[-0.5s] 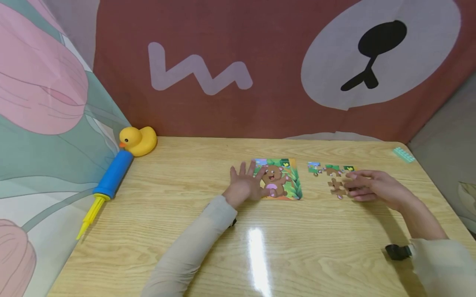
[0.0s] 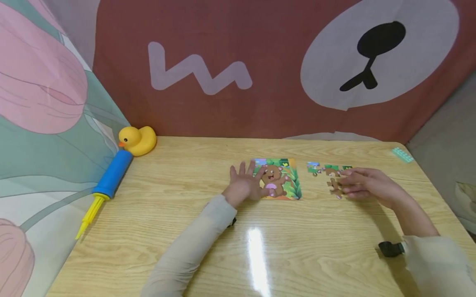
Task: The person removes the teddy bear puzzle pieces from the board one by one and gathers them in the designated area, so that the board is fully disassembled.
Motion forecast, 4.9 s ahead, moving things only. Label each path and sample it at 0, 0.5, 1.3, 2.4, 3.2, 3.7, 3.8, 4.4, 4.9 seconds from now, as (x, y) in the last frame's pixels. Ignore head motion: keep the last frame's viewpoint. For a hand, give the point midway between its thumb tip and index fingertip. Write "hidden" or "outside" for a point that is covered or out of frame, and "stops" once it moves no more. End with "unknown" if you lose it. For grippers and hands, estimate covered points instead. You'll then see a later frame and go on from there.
puzzle edge piece with brown bear arm: hidden hidden (260, 179) (262, 179) (277, 175) (295, 175) (298, 176) (318, 185) (319, 185)
right hand: (346, 172) (291, 164) (268, 171) (270, 174) (284, 168) (301, 169) (305, 170) (323, 178) (328, 174)

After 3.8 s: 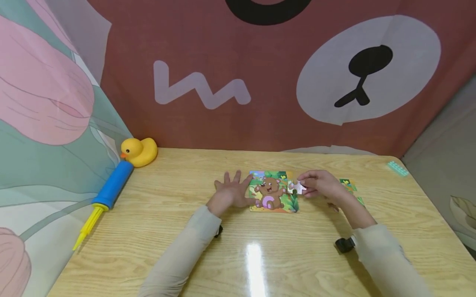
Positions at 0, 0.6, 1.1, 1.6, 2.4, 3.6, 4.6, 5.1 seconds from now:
puzzle edge piece with brown bear arm: (296, 187) (315, 196) stops
green leafy corner puzzle piece: (289, 204) (289, 204) (289, 204) (289, 204) (289, 204) (289, 202) (290, 196) (312, 194)
right hand: (302, 181) (320, 189) (325, 185) (326, 183) (298, 185) (287, 189) (293, 185) (315, 185)

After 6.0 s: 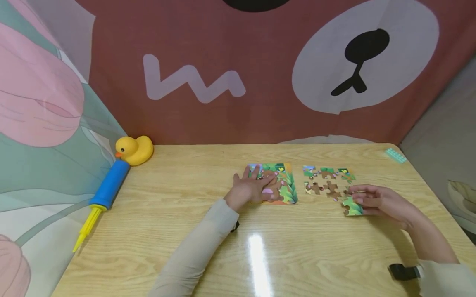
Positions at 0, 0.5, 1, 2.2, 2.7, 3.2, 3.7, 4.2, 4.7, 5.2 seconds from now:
puzzle piece with pink belly and brown foot: (271, 196) (271, 196) (271, 196) (271, 196) (271, 196) (271, 195) (271, 194) (282, 188) (300, 188) (316, 191)
right hand: (354, 195) (362, 199) (372, 199) (280, 181) (278, 181) (275, 185) (277, 185) (286, 179) (305, 178) (324, 181)

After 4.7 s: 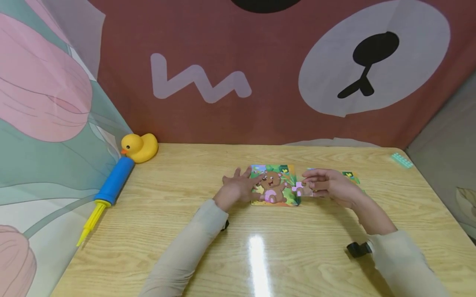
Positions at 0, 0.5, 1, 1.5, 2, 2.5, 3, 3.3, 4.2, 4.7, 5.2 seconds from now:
puzzle piece with pink belly and brown foot: (303, 190) (320, 193) (336, 202) (341, 211) stops
right hand: (309, 180) (328, 183) (344, 191) (347, 198) (349, 197) (351, 191) (314, 178) (289, 178) (264, 186) (265, 186) (270, 183)

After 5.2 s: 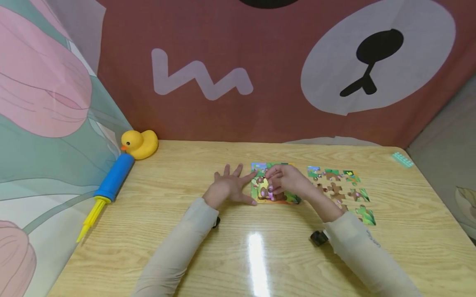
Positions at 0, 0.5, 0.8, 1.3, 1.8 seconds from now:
yellow corner puzzle piece with bear foot: (264, 191) (288, 190) (308, 192) (321, 203) hidden
right hand: (271, 181) (292, 180) (311, 182) (323, 193) unknown

